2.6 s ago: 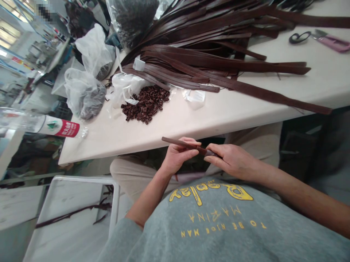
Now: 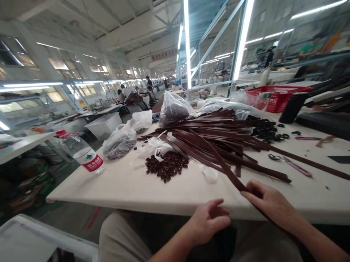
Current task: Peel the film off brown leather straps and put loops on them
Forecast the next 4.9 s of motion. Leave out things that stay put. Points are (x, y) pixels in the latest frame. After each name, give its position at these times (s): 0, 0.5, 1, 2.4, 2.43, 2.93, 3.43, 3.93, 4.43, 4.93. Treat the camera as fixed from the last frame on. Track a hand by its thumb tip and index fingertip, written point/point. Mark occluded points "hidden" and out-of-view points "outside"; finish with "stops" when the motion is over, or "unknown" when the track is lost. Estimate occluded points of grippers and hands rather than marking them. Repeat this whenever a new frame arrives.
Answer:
brown leather strap: (236, 182) (248, 245) outside (221, 246) (220, 245) (217, 243) (214, 241) (235, 246) (250, 222) (239, 214)
left hand: (230, 219)/(225, 202) (201, 189)/(202, 188) outside (150, 183)/(146, 176) (150, 182)/(146, 175) (145, 181)/(140, 175) (142, 190)/(140, 180) (173, 180)/(173, 183) (211, 200)/(208, 212) (215, 198)/(213, 211)

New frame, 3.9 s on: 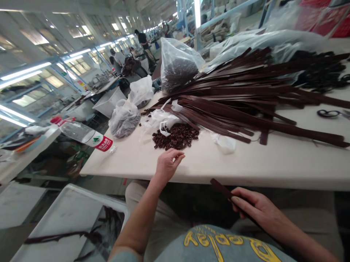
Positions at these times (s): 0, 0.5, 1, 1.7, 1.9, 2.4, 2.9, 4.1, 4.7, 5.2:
brown leather strap: (257, 222) (278, 205) (267, 197) (274, 201) (276, 199) (278, 193) (268, 197) (256, 205) (252, 208) (247, 211)
small brown leather loop: hidden hidden hidden hidden (180, 140) (199, 153) (212, 171) (209, 180) (212, 186) (215, 192)
left hand: (184, 155)/(184, 157) (228, 174)/(224, 184) (233, 173)/(230, 184) (180, 142)/(181, 141) (179, 140)/(180, 141) (199, 153)/(197, 146) (211, 170)/(212, 169) (213, 183)/(214, 178) (211, 187)/(211, 182) (214, 195)/(214, 187)
right hand: (230, 196)/(232, 205) (242, 189)/(239, 193) (235, 182)/(228, 176) (237, 182)/(233, 182) (237, 181)/(233, 181) (238, 172)/(238, 176) (223, 174)/(221, 178) (221, 188)/(227, 196) (228, 198)/(235, 208) (225, 203)/(233, 210)

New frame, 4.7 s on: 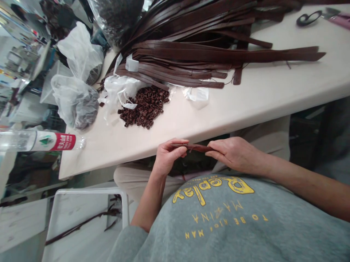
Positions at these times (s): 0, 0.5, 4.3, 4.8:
left hand: (188, 148)/(188, 143) (192, 153)/(192, 146) (105, 120)/(108, 119) (115, 114)/(119, 118)

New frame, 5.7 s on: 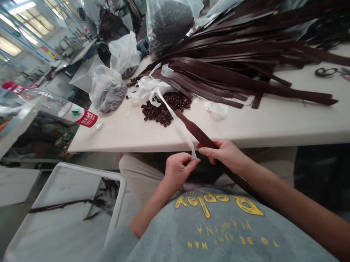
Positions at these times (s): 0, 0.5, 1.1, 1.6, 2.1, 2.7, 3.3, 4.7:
brown leather strap: (232, 172) (227, 170) (229, 171) (229, 171) (230, 168) (278, 191) (291, 200) (225, 162)
translucent plastic film sleeve: (176, 119) (178, 128) (180, 129) (180, 130) (180, 130) (173, 125) (173, 123) (189, 119)
left hand: (199, 159)/(195, 167) (201, 163)/(193, 167) (199, 156)/(195, 163) (198, 156)/(198, 162) (208, 164)/(207, 164) (206, 133)/(203, 139) (207, 130)/(205, 133) (220, 155)/(221, 150)
right hand: (198, 150)/(197, 149) (192, 151)/(195, 151) (194, 151)/(198, 152) (195, 150)/(194, 146) (197, 150)/(194, 147) (260, 180)/(259, 193) (259, 184)/(261, 197) (221, 168)/(221, 173)

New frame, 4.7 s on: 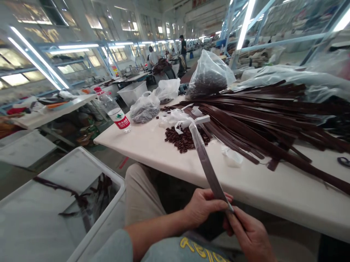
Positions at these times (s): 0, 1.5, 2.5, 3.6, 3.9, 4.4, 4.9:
brown leather strap: (230, 211) (229, 217) (234, 223) (270, 258) (292, 253) (281, 237) (284, 244)
translucent plastic film sleeve: (203, 155) (209, 183) (218, 203) (241, 231) (263, 236) (277, 234) (282, 244)
left hand: (226, 200)/(229, 196) (217, 192)/(219, 187) (201, 177)/(204, 174) (198, 181)/(193, 179) (204, 193)/(203, 193) (210, 197)/(212, 184) (206, 195)/(208, 180)
right hand: (224, 215)/(223, 223) (218, 205)/(215, 212) (219, 208)/(220, 221) (253, 250)/outside (278, 248)/outside (207, 200)/(204, 196) (212, 200)/(209, 198)

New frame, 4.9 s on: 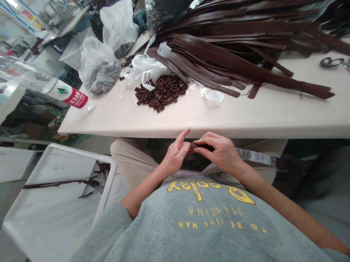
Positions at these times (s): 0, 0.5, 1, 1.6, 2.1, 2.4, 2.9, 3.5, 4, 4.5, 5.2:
brown leather strap: (257, 157) (256, 152) (255, 155) (262, 154) (272, 152) (276, 150) (270, 156) (260, 157) (254, 161) (253, 160) (239, 164)
translucent plastic film sleeve: (255, 157) (267, 154) (266, 156) (275, 158) (285, 158) (285, 154) (278, 160) (267, 161) (264, 165) (264, 164) hidden
small brown leather loop: hidden hidden hidden hidden (174, 88) (197, 116) (208, 132) (195, 131) (195, 135) (206, 137) (198, 136)
left hand: (189, 142)/(190, 128) (200, 150)/(202, 144) (196, 145)/(198, 142) (174, 99)/(174, 101) (176, 91)/(173, 91) (196, 116)/(189, 108) (209, 139)/(204, 117) (196, 133)/(193, 128) (195, 134)/(191, 131) (203, 139)/(199, 132) (198, 136)/(195, 130)
right hand: (196, 145)/(193, 143) (201, 144)/(198, 147) (203, 146)/(201, 149) (213, 141)/(213, 145) (221, 132)/(219, 135) (217, 125)/(216, 129) (211, 134)/(210, 138) (206, 140)/(205, 136) (205, 143)/(203, 140) (206, 140)/(202, 143) (207, 150)/(209, 154)

